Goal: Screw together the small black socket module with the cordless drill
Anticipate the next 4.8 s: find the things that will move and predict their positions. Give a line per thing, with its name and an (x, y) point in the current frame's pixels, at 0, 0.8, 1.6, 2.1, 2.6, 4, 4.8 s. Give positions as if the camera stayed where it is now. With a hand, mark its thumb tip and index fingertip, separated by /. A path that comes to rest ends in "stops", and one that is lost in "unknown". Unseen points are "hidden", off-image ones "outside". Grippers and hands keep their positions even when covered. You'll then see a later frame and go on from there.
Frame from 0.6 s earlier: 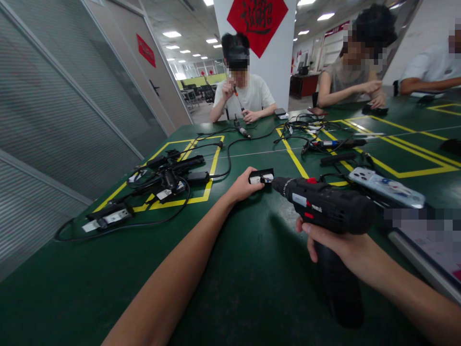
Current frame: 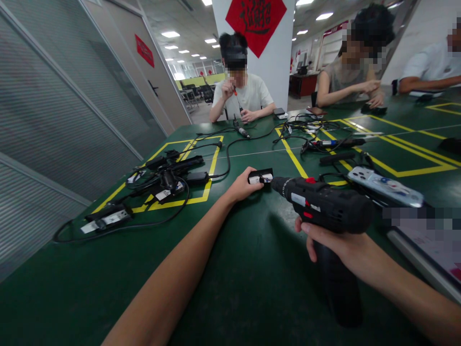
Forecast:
right hand: (301, 223)/(297, 229) (302, 223)/(300, 236) (298, 226)/(308, 253) (301, 225)/(297, 232) stops

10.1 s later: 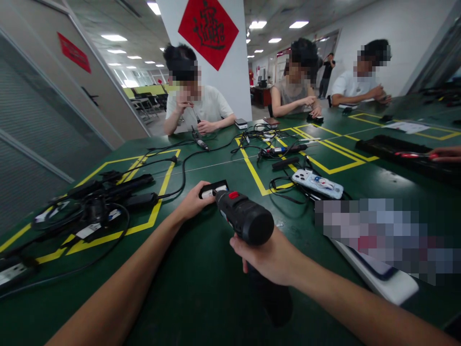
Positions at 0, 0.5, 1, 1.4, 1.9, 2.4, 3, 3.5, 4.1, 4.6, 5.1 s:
right hand: (230, 247)/(232, 222) (231, 246)/(234, 222) (231, 251)/(234, 221) (231, 247)/(234, 223) (232, 251)/(234, 221) (232, 248)/(234, 225) (230, 241)/(234, 242) stops

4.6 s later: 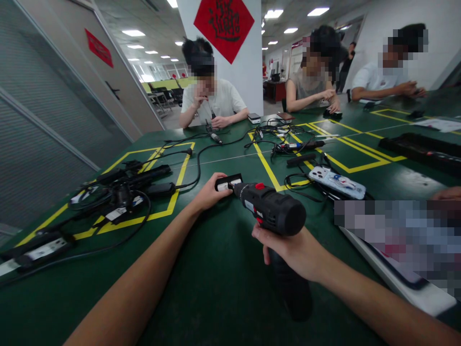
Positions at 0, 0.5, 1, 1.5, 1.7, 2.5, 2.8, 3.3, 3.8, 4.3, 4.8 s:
black and red cordless drill: (275, 209) (275, 209) (273, 210) (272, 212) (271, 215) (279, 213) (280, 213) (281, 213) stops

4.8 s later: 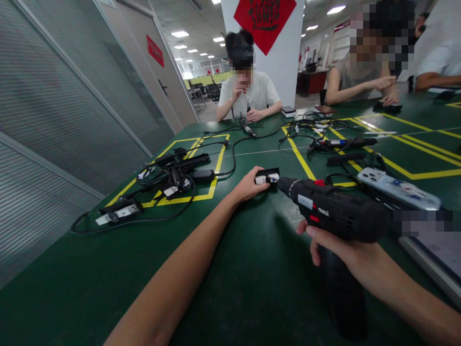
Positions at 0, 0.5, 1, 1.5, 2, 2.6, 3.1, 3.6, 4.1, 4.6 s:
right hand: (308, 225)/(304, 236) (307, 225)/(299, 230) (307, 224)/(302, 231) (308, 224)/(301, 235) (306, 224)/(303, 233) (309, 225)/(303, 231) (308, 229)/(314, 252) (306, 228)/(304, 236) (308, 230)/(312, 248) (310, 224)/(307, 231)

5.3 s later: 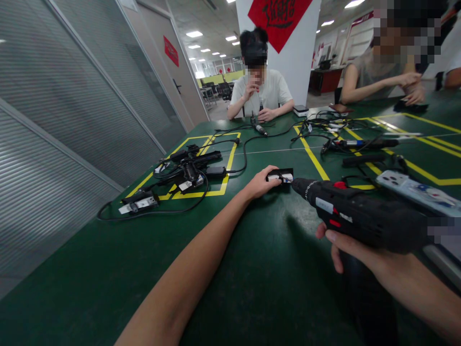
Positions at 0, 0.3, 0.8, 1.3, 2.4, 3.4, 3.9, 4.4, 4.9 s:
right hand: (327, 227)/(323, 241) (326, 228)/(324, 239) (326, 227)/(321, 238) (327, 226)/(322, 239) (327, 228)/(320, 238) (326, 228)/(319, 239) (327, 228)/(323, 239) (324, 230)/(335, 262) (324, 226)/(321, 243)

